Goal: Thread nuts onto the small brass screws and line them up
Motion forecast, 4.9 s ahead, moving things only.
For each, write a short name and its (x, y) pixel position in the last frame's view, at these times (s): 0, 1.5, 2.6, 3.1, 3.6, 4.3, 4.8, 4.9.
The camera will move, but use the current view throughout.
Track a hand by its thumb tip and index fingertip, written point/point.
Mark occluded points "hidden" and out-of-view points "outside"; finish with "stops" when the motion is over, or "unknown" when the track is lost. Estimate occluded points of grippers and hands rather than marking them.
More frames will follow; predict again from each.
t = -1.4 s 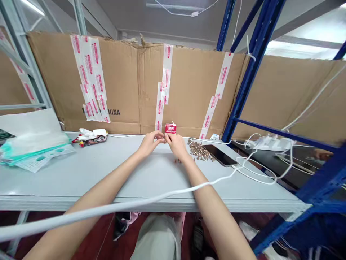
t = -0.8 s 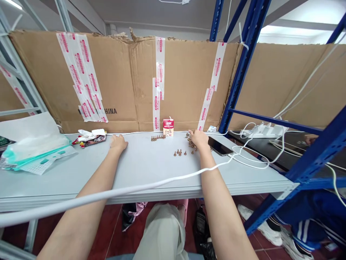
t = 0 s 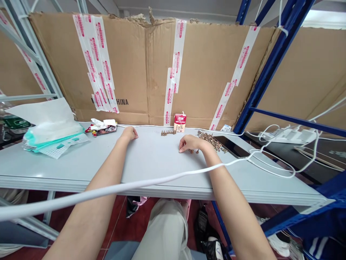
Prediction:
small brass screw: (180, 151) (172, 131) (173, 128) stops
left hand: (137, 138)/(137, 137) (173, 131)/(169, 129) (172, 128)/(173, 127) (171, 125)/(170, 123) (173, 125)/(173, 124) (174, 124)/(174, 122) (173, 124)/(172, 125) (174, 125)/(172, 126)
right hand: (182, 152)/(180, 151) (171, 132)/(173, 133) (173, 125)/(174, 128) (171, 126)/(171, 128) (173, 124)/(175, 132) (173, 123)/(173, 132) (173, 123)/(177, 132) (173, 124)/(177, 132)

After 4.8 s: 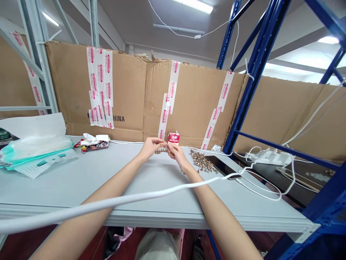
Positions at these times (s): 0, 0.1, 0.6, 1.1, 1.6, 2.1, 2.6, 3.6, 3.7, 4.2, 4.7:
small brass screw: hidden hidden hidden hidden hidden (184, 169) (184, 169) (164, 167) (163, 169) (161, 167) (165, 152)
left hand: (168, 144)/(167, 144) (168, 144)/(167, 145) (168, 144)/(168, 145) (169, 149)/(169, 148) (169, 148)/(169, 152) (157, 143)/(158, 142) (133, 151)/(131, 152) (129, 148)/(130, 149) (130, 147)/(130, 149) (152, 149)/(152, 150) (166, 152)/(165, 155)
right hand: (168, 143)/(171, 151) (168, 144)/(171, 152) (169, 144)/(171, 151) (170, 146)/(171, 155) (170, 146)/(171, 155) (181, 140)/(180, 151) (187, 160)/(188, 161) (164, 170)/(161, 167) (165, 172)/(162, 167) (160, 171)/(161, 167) (167, 155)/(165, 155)

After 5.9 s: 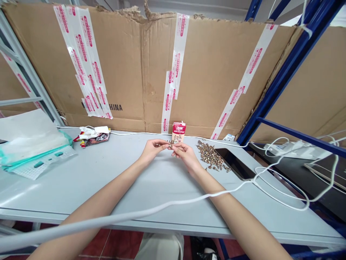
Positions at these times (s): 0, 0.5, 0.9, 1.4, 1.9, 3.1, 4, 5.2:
right hand: (172, 146)/(172, 147) (171, 146)/(172, 145) (169, 147)/(167, 148) (170, 147)/(168, 148) (173, 145)/(168, 148) (176, 144)/(172, 151) (176, 145)/(175, 156) (172, 147)/(170, 149)

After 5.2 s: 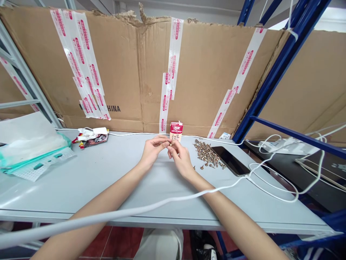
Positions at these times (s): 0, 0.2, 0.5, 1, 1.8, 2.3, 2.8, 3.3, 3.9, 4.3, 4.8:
small brass screw: hidden hidden hidden hidden hidden hidden (187, 167) (184, 169) (173, 158) (177, 152) (173, 150)
left hand: (170, 142)/(171, 141) (171, 143)/(172, 142) (172, 144)/(174, 142) (171, 143)/(172, 142) (170, 142)/(171, 141) (170, 141)/(171, 136) (138, 143)/(134, 136) (131, 145)/(129, 143) (133, 143)/(131, 143) (149, 142)/(149, 143) (172, 149)/(172, 150)
right hand: (169, 146)/(168, 148) (171, 145)/(169, 151) (175, 141)/(175, 154) (173, 143)/(172, 152) (171, 143)/(168, 146) (175, 140)/(173, 149) (200, 147)/(205, 151) (187, 172)/(187, 169) (175, 160)/(173, 159) (178, 155)/(178, 152) (177, 155)/(174, 153)

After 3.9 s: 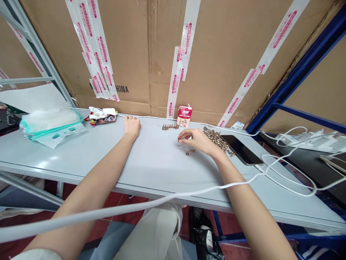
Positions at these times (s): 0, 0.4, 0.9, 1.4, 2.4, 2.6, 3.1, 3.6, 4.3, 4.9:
small brass screw: (179, 141) (183, 135) (180, 132) (181, 135) (182, 127) (182, 127) (181, 126) (184, 123) (185, 126) (182, 127)
left hand: (140, 124)/(138, 125) (156, 125)/(155, 125) (178, 131)/(178, 132) (179, 132)/(180, 133) (180, 129)/(182, 126) (181, 129)/(184, 127) (178, 127)/(183, 126) (181, 126)/(184, 123) (183, 128)/(184, 125) (181, 129)/(182, 132)
right hand: (180, 142)/(179, 141) (184, 137)/(184, 135) (183, 137)/(180, 136) (184, 138)/(180, 138) (182, 129)/(179, 133) (182, 130)/(179, 133) (178, 131)/(177, 134) (181, 127)/(179, 130) (185, 125)/(189, 134) (181, 129)/(185, 138)

